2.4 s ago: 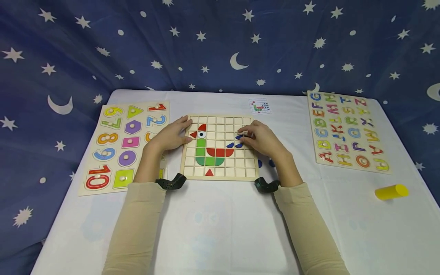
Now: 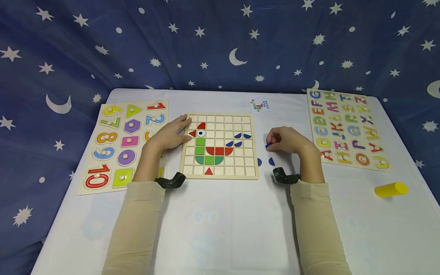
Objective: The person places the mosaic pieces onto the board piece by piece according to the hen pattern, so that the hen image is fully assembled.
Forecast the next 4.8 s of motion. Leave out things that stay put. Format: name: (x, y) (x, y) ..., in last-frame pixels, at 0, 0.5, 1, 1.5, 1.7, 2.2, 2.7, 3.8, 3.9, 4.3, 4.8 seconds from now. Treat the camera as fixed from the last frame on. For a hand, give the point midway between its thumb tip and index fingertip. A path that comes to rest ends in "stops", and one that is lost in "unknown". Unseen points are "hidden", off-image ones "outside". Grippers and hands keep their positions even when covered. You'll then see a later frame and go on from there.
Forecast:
blue half-round mosaic piece: (269, 144) (256, 139) (247, 142) stops
blue half-round mosaic piece: hidden (269, 147) (269, 147) (269, 147) (269, 147) (269, 147) (269, 147) (264, 140) (264, 140) (262, 144) (258, 145)
right hand: (267, 147) (256, 138) (246, 143) (246, 144) (248, 144) (249, 145) (267, 147) (264, 139) (264, 139) (263, 141) (259, 142)

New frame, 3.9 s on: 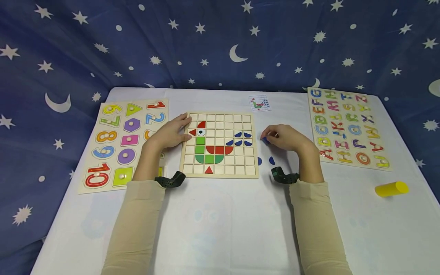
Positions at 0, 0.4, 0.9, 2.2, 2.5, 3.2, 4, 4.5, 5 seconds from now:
blue half-round mosaic piece: (265, 139) (262, 144) (258, 145) (239, 152) stops
right hand: (264, 138) (263, 141) (259, 142) (240, 150) (239, 151) (239, 152) (238, 152) (238, 152) (258, 151)

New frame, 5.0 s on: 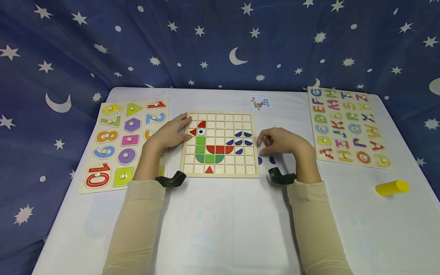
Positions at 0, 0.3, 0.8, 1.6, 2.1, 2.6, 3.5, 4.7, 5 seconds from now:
blue half-round mosaic piece: (272, 160) (272, 160) (263, 147) (259, 144) (261, 143) (251, 149) stops
right hand: (258, 150) (270, 154) (263, 147) (259, 147) (262, 146) (252, 152) (249, 154) (243, 149) (239, 152)

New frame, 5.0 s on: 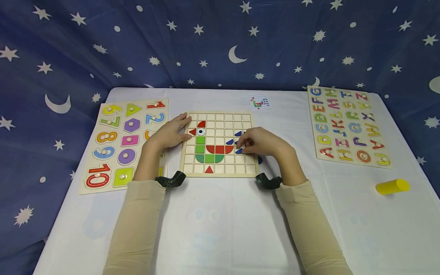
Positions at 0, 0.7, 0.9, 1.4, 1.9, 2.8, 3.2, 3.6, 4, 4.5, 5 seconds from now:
blue half-round mosaic piece: (260, 160) (260, 160) (260, 160) (260, 160) (263, 151) (262, 151) (262, 150) (261, 149) (253, 154) (248, 159) (248, 159)
right hand: (239, 151) (243, 150) (254, 149) (260, 153) (262, 152) (263, 152) (262, 153) (261, 152) (255, 156) (250, 160) (251, 160)

